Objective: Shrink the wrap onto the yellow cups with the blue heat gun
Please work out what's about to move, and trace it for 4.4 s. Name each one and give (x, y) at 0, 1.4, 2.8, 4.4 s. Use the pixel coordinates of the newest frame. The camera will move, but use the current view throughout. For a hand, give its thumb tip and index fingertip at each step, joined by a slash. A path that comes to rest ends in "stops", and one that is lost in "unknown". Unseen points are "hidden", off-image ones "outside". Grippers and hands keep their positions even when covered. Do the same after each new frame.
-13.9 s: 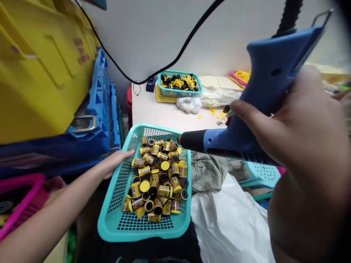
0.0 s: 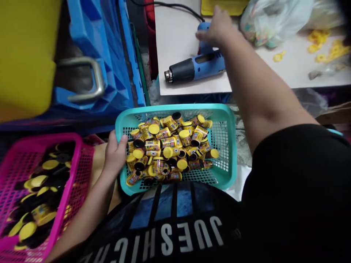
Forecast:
large teal plastic basket: (177, 148) (169, 162) (169, 162) (175, 165)
pile of yellow cups: (169, 148) (169, 159) (173, 160) (175, 164)
left hand: (126, 135)/(123, 130) (154, 174)/(155, 165) (153, 163)/(160, 152) (132, 158)/(139, 150)
right hand: (199, 15)/(216, 22) (189, 170)/(186, 159) (190, 164)/(184, 156) (239, 149)/(217, 148)

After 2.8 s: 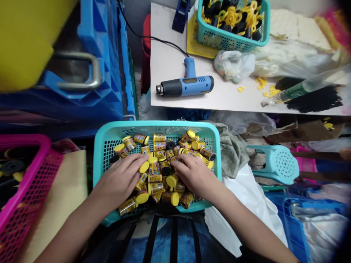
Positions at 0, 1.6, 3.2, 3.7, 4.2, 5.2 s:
large teal plastic basket: (157, 169) (163, 174) hidden (274, 209) (291, 193) (235, 170)
pile of yellow cups: (161, 168) (163, 173) hidden (269, 207) (287, 192) (229, 169)
grey-green woven sack: (233, 152) (233, 152) hidden (199, 144) (178, 151) hidden
left hand: (139, 172)/(148, 159) (115, 166)/(123, 158) unknown
right hand: (179, 172)/(173, 163) (222, 157)/(203, 159) unknown

